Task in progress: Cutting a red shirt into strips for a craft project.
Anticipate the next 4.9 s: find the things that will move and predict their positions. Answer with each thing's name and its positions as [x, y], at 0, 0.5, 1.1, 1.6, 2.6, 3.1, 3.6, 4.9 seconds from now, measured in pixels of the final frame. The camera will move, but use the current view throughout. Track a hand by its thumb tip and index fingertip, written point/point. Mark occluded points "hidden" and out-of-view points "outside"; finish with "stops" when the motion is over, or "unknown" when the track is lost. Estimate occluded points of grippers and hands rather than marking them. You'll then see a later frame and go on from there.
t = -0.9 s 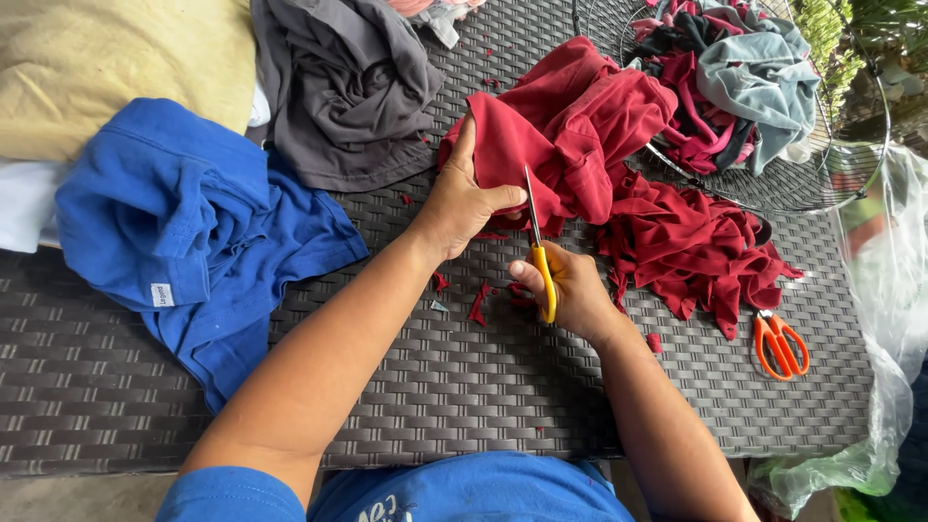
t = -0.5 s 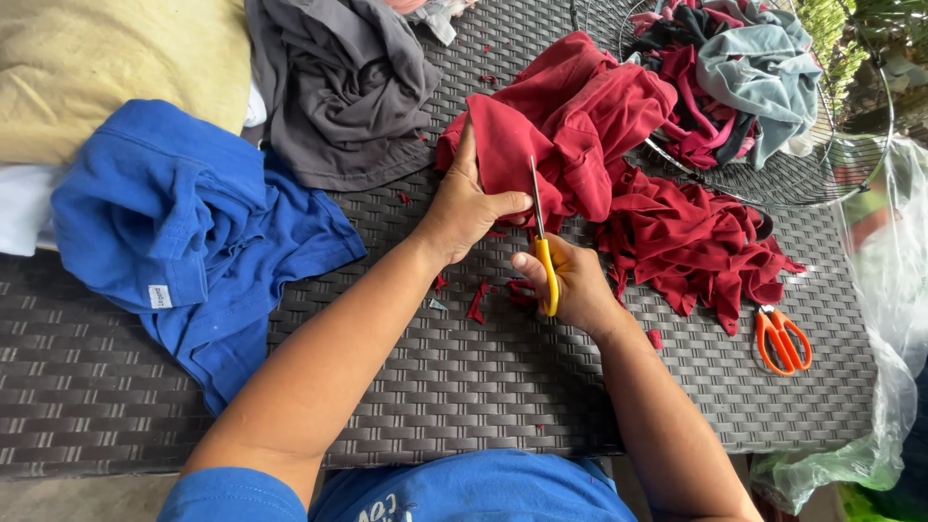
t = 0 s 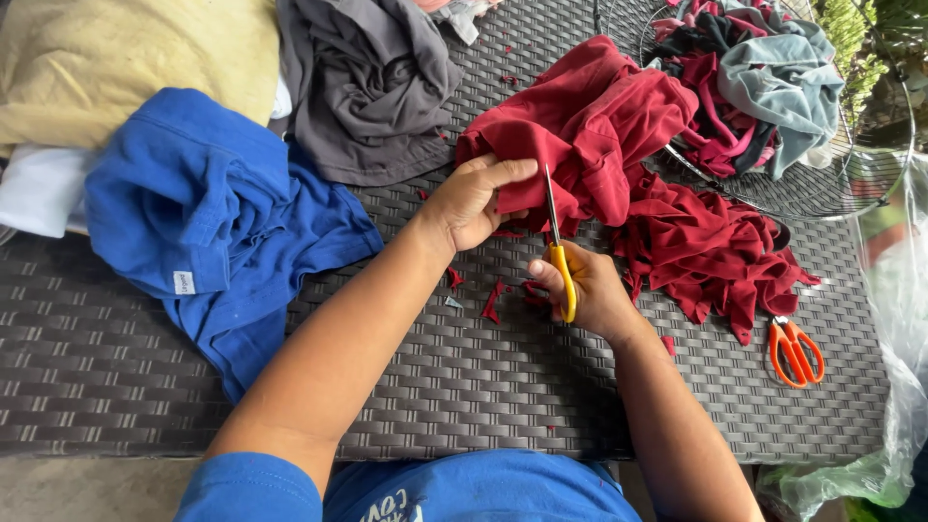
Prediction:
yellow-handled scissors: [558, 249] [554, 252] [559, 247] [558, 245] [571, 230] [573, 244] [576, 240] [561, 224]
left hand: [537, 164]/[530, 158] [544, 199]/[537, 156] [563, 222]/[553, 172] [564, 222]/[552, 171] [573, 248]/[569, 194] [565, 236]/[564, 193] [554, 213]/[546, 155] [535, 208]/[532, 158]
right hand: [534, 267]/[546, 280] [531, 271]/[542, 283] [527, 263]/[539, 272] [528, 261]/[547, 277] [538, 248]/[551, 260] [551, 262]/[563, 280] [555, 258]/[563, 275] [539, 243]/[552, 260]

